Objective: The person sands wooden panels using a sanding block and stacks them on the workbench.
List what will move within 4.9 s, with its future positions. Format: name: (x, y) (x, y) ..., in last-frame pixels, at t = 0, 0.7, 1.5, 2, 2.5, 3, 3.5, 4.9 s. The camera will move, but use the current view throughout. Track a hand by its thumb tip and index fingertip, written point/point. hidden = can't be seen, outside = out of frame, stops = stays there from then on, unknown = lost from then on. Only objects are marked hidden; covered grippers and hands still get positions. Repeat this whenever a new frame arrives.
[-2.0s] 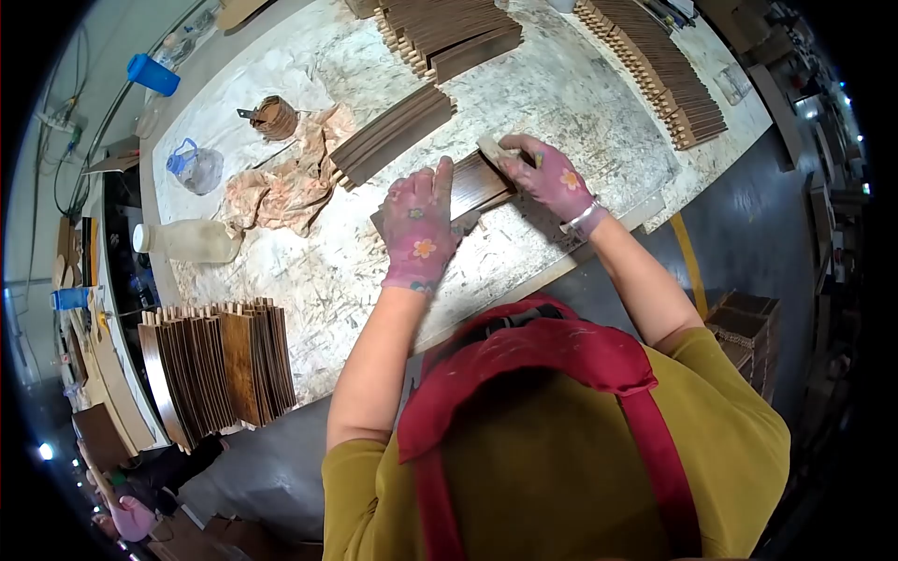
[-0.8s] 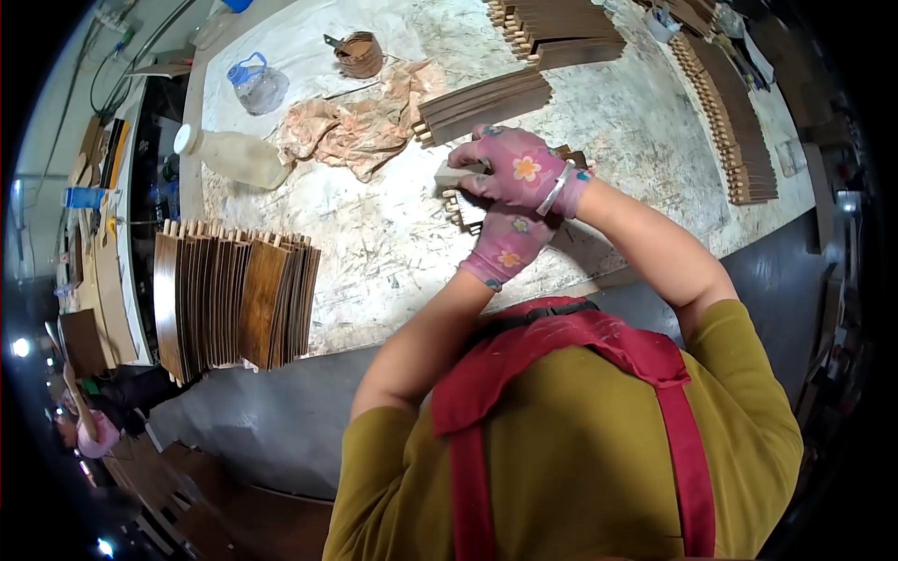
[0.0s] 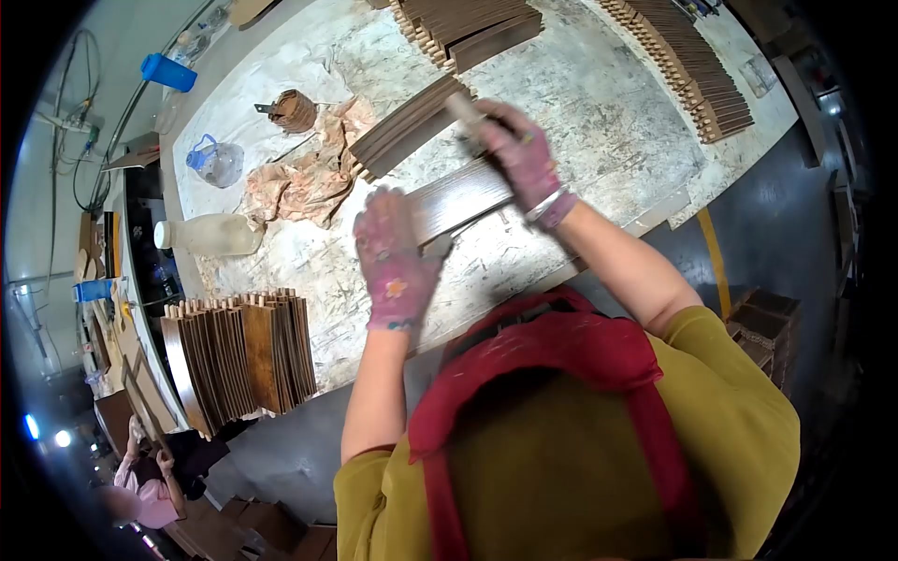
sanding block: (467, 116) (543, 86) (538, 139) (550, 188) (428, 250) (581, 157) (391, 206) (484, 154)
brown wooden panel with pegs: (446, 202) (465, 194) (471, 189) (471, 189) (471, 189) (471, 189) (471, 189) (263, 338)
left hand: (448, 237)/(398, 193) (462, 230)/(453, 167) (487, 216)/(466, 153) (486, 211)/(466, 158) (469, 191)/(469, 157) (503, 193)/(497, 152) (527, 205)/(518, 172) (257, 369)/(242, 354)
right hand: (477, 121)/(475, 104) (555, 88)/(549, 75) (553, 138)/(542, 133) (553, 198)/(556, 176) (447, 270)/(426, 249) (581, 176)/(580, 145) (422, 204)/(392, 201) (500, 151)/(487, 132)

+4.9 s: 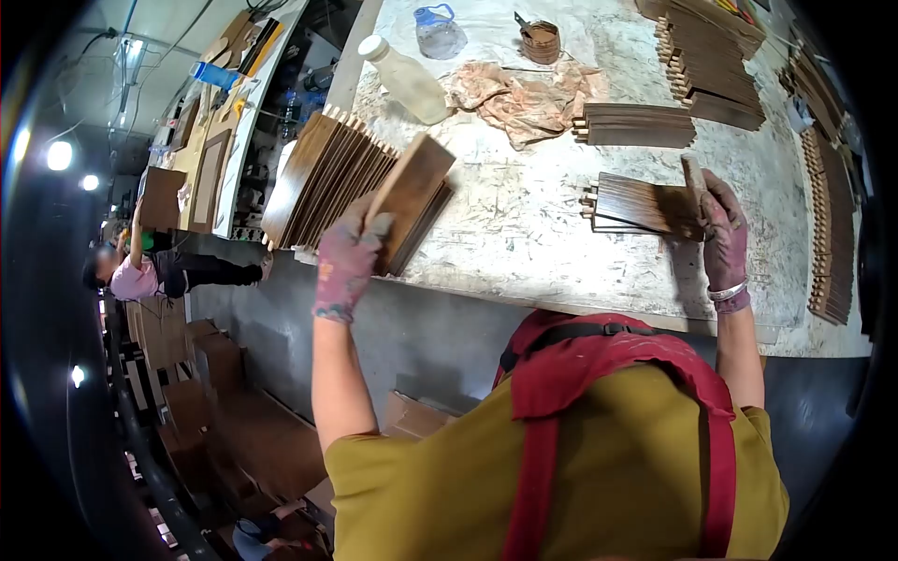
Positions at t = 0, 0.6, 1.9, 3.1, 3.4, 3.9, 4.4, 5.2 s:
sanding block: (693, 189) (674, 209) (611, 141) (727, 218) (728, 211) (716, 255) (694, 196) (654, 188)
brown wooden panel with pegs: (403, 196) (400, 209) (383, 204) stops
brown wooden panel with pegs: (648, 202) (648, 202) (593, 220) (659, 204) (648, 208) stops
left hand: (391, 215)/(380, 194) (389, 220)/(371, 199) (593, 247)/(591, 185) (644, 228)/(651, 169) (662, 239)/(662, 177) (664, 232)/(661, 172) (669, 244)/(681, 216) (674, 268)/(686, 227)
right hand: (709, 196)/(700, 176) (688, 216)/(677, 196) (638, 141)/(624, 134) (742, 220)/(733, 210) (738, 217)/(733, 207) (718, 263)/(722, 246) (696, 209)/(693, 185) (672, 201)/(666, 177)

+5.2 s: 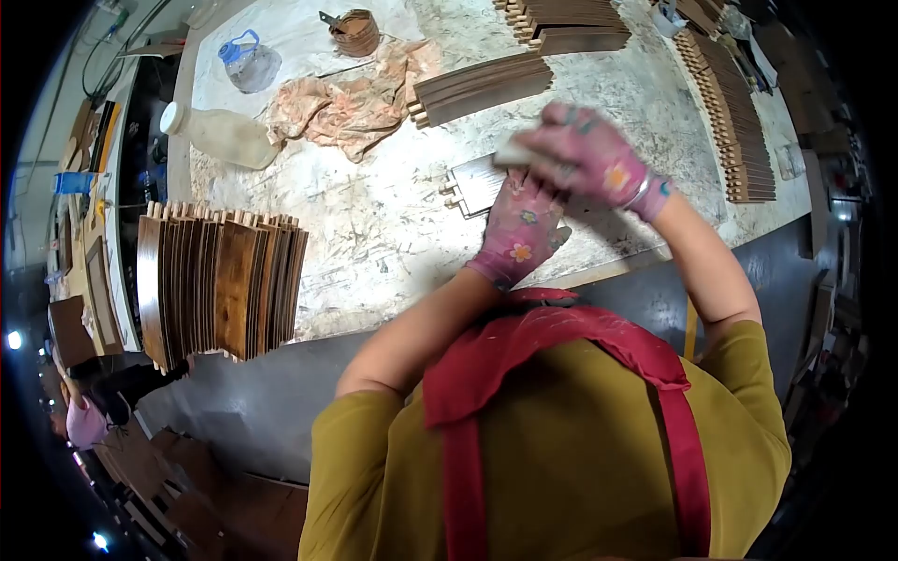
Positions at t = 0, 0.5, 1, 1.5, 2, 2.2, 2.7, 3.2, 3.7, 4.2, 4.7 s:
sanding block: (516, 154) (466, 113) (517, 99) (527, 97) (654, 120) (633, 134) (589, 140) (574, 212) (615, 183) (608, 223) (488, 223)
brown wooden panel with pegs: (511, 175) (511, 175) (511, 175) (511, 175) (527, 153) (506, 155) (509, 176) stops
left hand: (568, 225)/(568, 178) (555, 222)/(551, 172) (454, 186)/(438, 159) (473, 167)/(465, 153) (541, 181)/(532, 141) (517, 155)/(509, 138) (538, 195)/(529, 137) (531, 166)/(523, 140) (551, 207)/(554, 149) (550, 185)/(542, 139) (541, 169)/(543, 134)
right hand: (542, 162)/(528, 138) (484, 124)/(470, 102) (531, 112)/(524, 88) (548, 106)/(542, 87) (671, 131)/(657, 119) (652, 144)/(637, 135) (597, 145)/(595, 135) (584, 228)/(587, 199) (628, 191)/(620, 176) (607, 231)/(611, 206) (505, 242)/(495, 218)

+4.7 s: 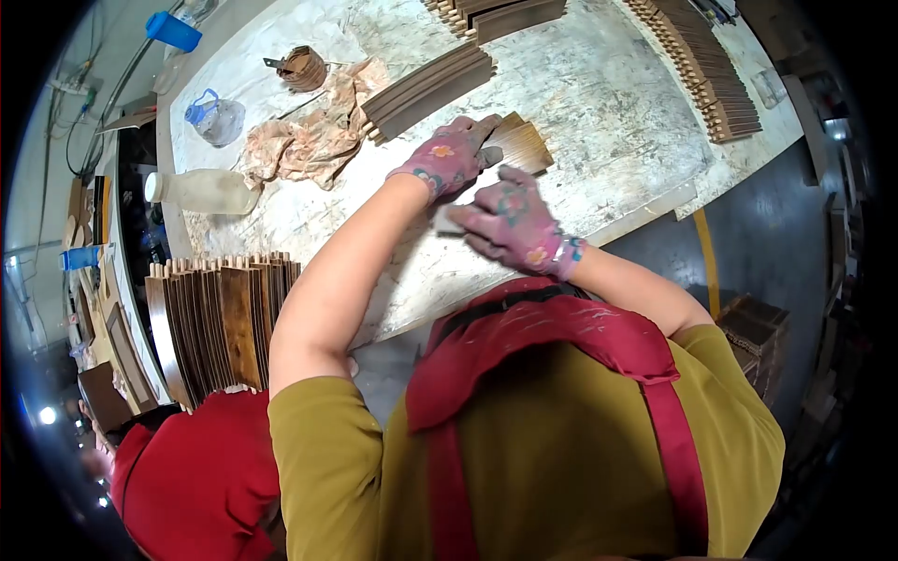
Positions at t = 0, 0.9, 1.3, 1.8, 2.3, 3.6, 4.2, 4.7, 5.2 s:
sanding block: (453, 220) (403, 167) (470, 97) (565, 77) (507, 122) (531, 124) (406, 180) (432, 196) (418, 129)
brown wooden panel with pegs: (488, 158) (488, 158) (488, 158) (494, 155) (232, 315) (229, 327) stops
left hand: (498, 155)/(495, 120) (536, 202)/(524, 173) (464, 227)/(421, 173) (445, 202)/(445, 169) (228, 354)/(203, 336) (482, 192)/(477, 144) (517, 207)/(513, 177) (526, 211)/(514, 175) (521, 218)/(508, 170)
right hand: (475, 235)/(457, 214) (428, 170)/(403, 161) (478, 103)/(476, 87) (584, 88)/(570, 62) (529, 128)/(516, 99) (538, 133)/(543, 117) (421, 183)/(415, 168) (465, 195)/(441, 183) (435, 138)/(423, 118)

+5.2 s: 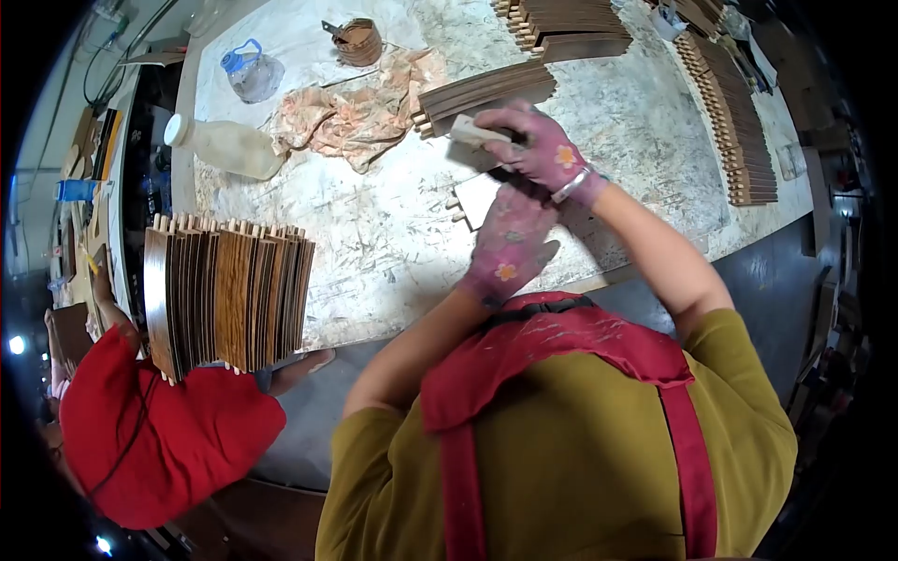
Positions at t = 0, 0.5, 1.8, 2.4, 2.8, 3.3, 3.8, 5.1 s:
sanding block: (477, 135) (604, 123) (529, 232) (643, 179) (477, 220) (538, 109) (583, 113) (606, 147)
brown wooden panel with pegs: (512, 187) (532, 180) (523, 180) (523, 180) (523, 180) (523, 180) (493, 180) (223, 309)
left hand: (554, 244)/(552, 195) (523, 215)/(533, 158) (514, 182)/(529, 149) (543, 183)/(550, 153) (568, 241)/(560, 204) (500, 232)/(475, 176) (492, 212)/(470, 153) (395, 262)/(382, 228)
right hand: (492, 148)/(483, 125) (618, 137)/(614, 116) (542, 255)/(536, 222) (635, 194)/(643, 169) (501, 218)/(482, 208) (543, 121)/(545, 101) (597, 124)/(591, 103) (624, 152)/(605, 138)

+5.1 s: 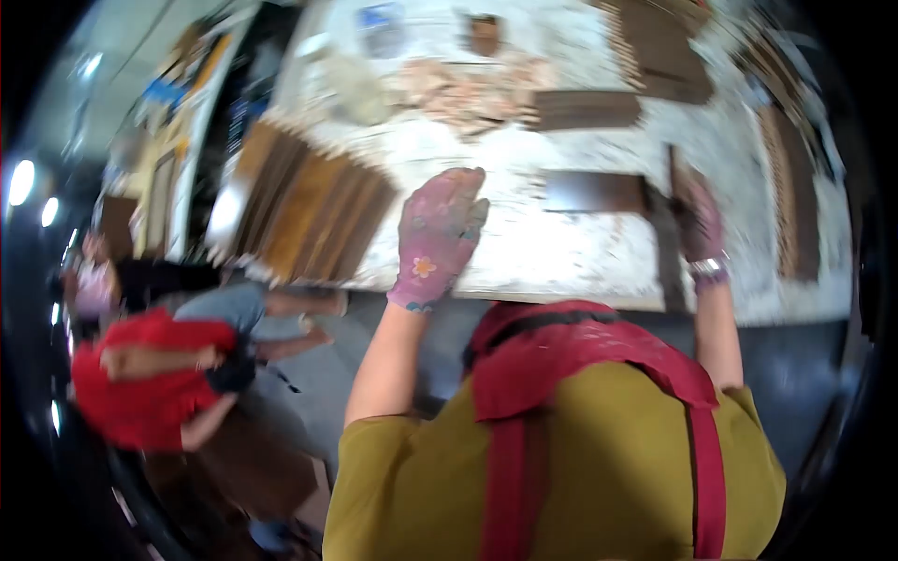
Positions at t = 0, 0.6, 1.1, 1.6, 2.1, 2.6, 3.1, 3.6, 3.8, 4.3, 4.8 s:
sanding block: (676, 175) (651, 176) (649, 184) (664, 180) (544, 170) (555, 144) (659, 146) (622, 138) (615, 140) (664, 175) (665, 167)
brown wooden panel with pegs: (595, 192) (595, 192) (595, 192) (595, 192) (595, 192) (595, 192) (595, 192) (595, 192) (585, 188) (566, 189) (558, 200)
left hand: (484, 209)/(481, 177) (596, 210)/(604, 172) (613, 244)/(624, 212) (615, 252)/(620, 216) (615, 255)/(614, 224) (564, 253)/(574, 218) (591, 238)/(592, 196) (564, 225)/(543, 163) (587, 219)/(576, 169) (546, 195)/(535, 181) (557, 234)/(554, 193)
right hand: (691, 182)/(677, 169) (652, 182)/(658, 173) (650, 195)/(656, 180) (659, 183)/(661, 166) (567, 181)/(557, 169) (561, 154)/(559, 139) (662, 145)/(657, 132) (627, 142)/(623, 131) (626, 144)/(621, 132) (674, 177)/(672, 165) (675, 176)/(662, 163)

